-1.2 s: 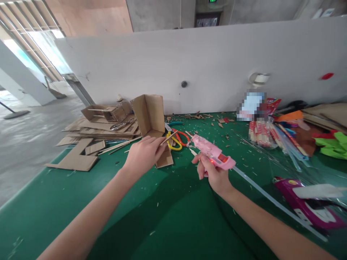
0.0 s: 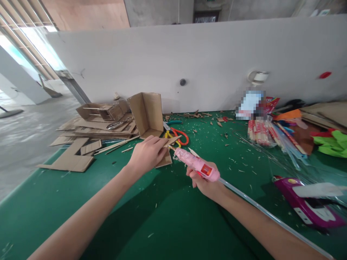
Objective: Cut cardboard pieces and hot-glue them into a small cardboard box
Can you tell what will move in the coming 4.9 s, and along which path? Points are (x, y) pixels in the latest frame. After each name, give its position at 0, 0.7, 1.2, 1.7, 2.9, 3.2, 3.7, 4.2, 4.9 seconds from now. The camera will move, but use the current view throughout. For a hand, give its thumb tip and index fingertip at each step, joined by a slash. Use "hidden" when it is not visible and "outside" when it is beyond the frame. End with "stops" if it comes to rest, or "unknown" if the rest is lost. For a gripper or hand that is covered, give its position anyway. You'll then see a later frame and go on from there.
pink hot glue gun: (197, 165) (198, 164) (199, 162) (199, 160) (201, 158) (201, 158) (201, 158) stops
right hand: (186, 174)/(191, 175) (187, 173)/(193, 176) (187, 170)/(195, 174) (188, 168)/(196, 173) (189, 165)/(197, 172) (190, 164)/(196, 170) (191, 163)/(196, 169) (191, 162)/(196, 168) (193, 159)/(199, 168)

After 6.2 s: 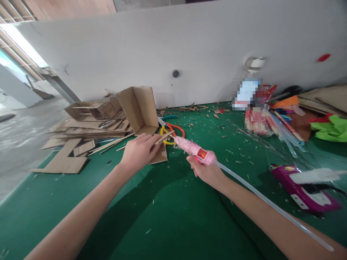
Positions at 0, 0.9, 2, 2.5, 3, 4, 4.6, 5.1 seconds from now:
pink hot glue gun: (195, 150) (196, 149) (189, 160) (196, 154) (191, 162) (190, 161) (192, 159) (193, 158)
right hand: (185, 157)/(192, 164) (186, 153)/(194, 163) (178, 169)/(193, 173) (187, 159)/(188, 166) (181, 170)/(185, 174) (179, 168)/(189, 175) (180, 166)/(191, 174) (182, 164)/(191, 172)

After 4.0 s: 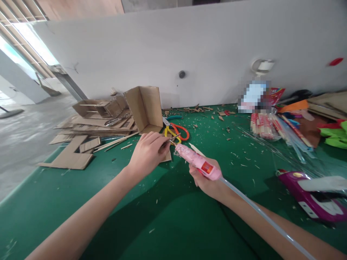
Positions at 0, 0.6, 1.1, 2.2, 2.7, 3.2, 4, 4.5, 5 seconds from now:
pink hot glue gun: (198, 162) (200, 160) (200, 158) (203, 153) (205, 151) (206, 150) (200, 159) (199, 162) (205, 152)
right hand: (187, 169)/(196, 176) (188, 166)/(198, 175) (189, 164)/(198, 173) (193, 158)/(201, 168) (194, 157)/(202, 166) (195, 155)/(203, 164) (189, 166)/(198, 175) (188, 167)/(199, 175) (194, 157)/(203, 168)

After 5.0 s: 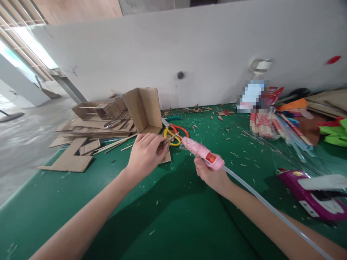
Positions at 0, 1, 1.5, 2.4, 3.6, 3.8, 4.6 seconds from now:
pink hot glue gun: (203, 153) (203, 136) stops
small cardboard piece with black print: (168, 140) (161, 136) (158, 134) (159, 132) (175, 148) (175, 146) (172, 148)
small open cardboard box: (165, 157) (165, 157) (165, 157) (165, 157) (158, 159) stops
left hand: (167, 143)/(164, 143) (159, 140)/(158, 138) (159, 137)/(156, 137) (154, 133)/(149, 133) (148, 159)/(159, 147) (148, 159)/(160, 149) (147, 159)/(159, 150)

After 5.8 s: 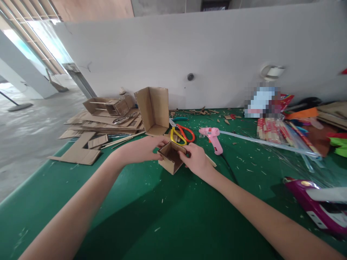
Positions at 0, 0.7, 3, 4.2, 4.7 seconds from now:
small cardboard piece with black print: (179, 148) (181, 148) (184, 157) stops
left hand: (162, 158)/(174, 150) (165, 159)/(173, 146) (169, 169)/(178, 152) stops
right hand: (181, 151)/(183, 158) (182, 151)/(183, 157) (181, 167)/(176, 152) (181, 172)/(173, 152) (183, 171)/(174, 153)

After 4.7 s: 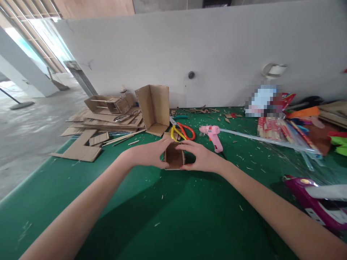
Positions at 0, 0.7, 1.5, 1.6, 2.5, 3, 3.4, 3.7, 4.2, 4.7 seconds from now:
plain square cardboard piece: (166, 135) (166, 135) (166, 135) (166, 135) (166, 135) (166, 135) (166, 135) (168, 137) (164, 138) (182, 143)
left hand: (169, 166)/(177, 150) (170, 166)/(178, 148) (164, 159)/(173, 148) (165, 159)/(174, 148) (158, 151)/(173, 136) (161, 145)/(166, 141) (162, 144)/(167, 137) (163, 148)/(169, 136) (162, 146)/(160, 134) (177, 159)/(176, 137)
right hand: (182, 168)/(174, 149) (182, 168)/(174, 149) (181, 166)/(176, 138) (181, 166)/(176, 138) (182, 165)/(176, 136) (182, 163)/(182, 129) (185, 153)/(180, 134) (191, 142)/(181, 135) (187, 146)/(181, 136) (183, 157)/(177, 136)

